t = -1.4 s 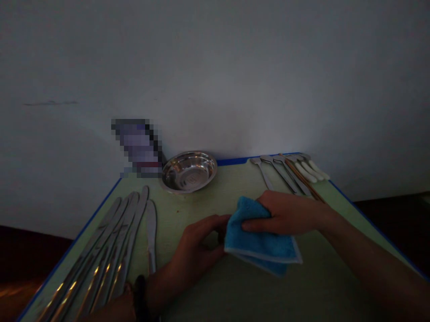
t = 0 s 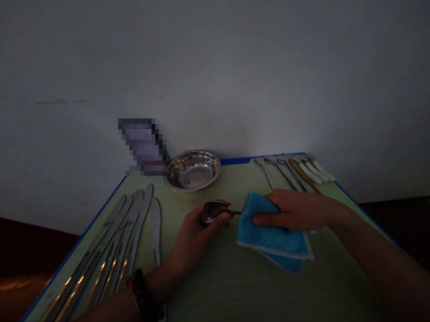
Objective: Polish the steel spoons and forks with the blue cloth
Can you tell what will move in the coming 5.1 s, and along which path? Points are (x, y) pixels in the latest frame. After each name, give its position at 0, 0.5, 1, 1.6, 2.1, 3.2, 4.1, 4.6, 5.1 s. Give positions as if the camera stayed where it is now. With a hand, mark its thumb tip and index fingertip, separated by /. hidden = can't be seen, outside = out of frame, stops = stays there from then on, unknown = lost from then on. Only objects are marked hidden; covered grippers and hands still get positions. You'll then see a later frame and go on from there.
blue cloth: (271, 233) (268, 240) (251, 203) (246, 201) (240, 215) (243, 203) (252, 186) (246, 190) (234, 213)
steel spoon: (235, 212) (225, 213) (223, 224) (212, 224) (220, 247) (239, 214) (238, 217) (238, 219) (235, 201)
left hand: (229, 215)/(228, 207) (225, 213)/(228, 211) (225, 213)/(228, 229) (217, 208)/(220, 228) (233, 223)/(236, 239) (236, 235)/(238, 248) (236, 231)/(231, 250) (236, 236)/(230, 254) (224, 241)/(226, 257)
right hand: (258, 225)/(272, 228) (255, 231)/(274, 236) (256, 190)/(250, 203) (254, 180)/(242, 189) (240, 204)/(234, 199) (244, 195)/(240, 191) (261, 178)/(255, 188) (251, 182)/(245, 182) (241, 196)/(233, 193)

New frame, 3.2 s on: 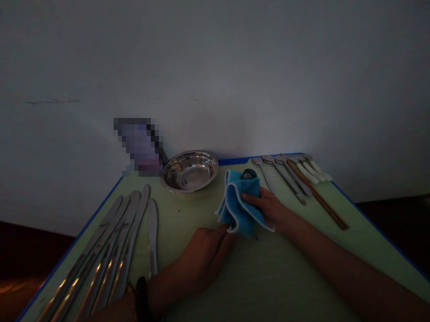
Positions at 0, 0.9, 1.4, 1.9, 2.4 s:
blue cloth: (241, 203) (250, 187) (244, 191) (231, 213) (247, 199)
steel spoon: (236, 215) (236, 217) (236, 220) (233, 202) (234, 204)
left hand: (234, 236)/(236, 249) (234, 232)/(229, 251) (234, 237)/(228, 254) (222, 242)/(224, 258) (229, 228)/(224, 252)
right hand: (242, 196)/(237, 191) (259, 178)/(253, 188) (249, 182)/(243, 183) (239, 196)/(231, 193) (245, 183)/(240, 187)

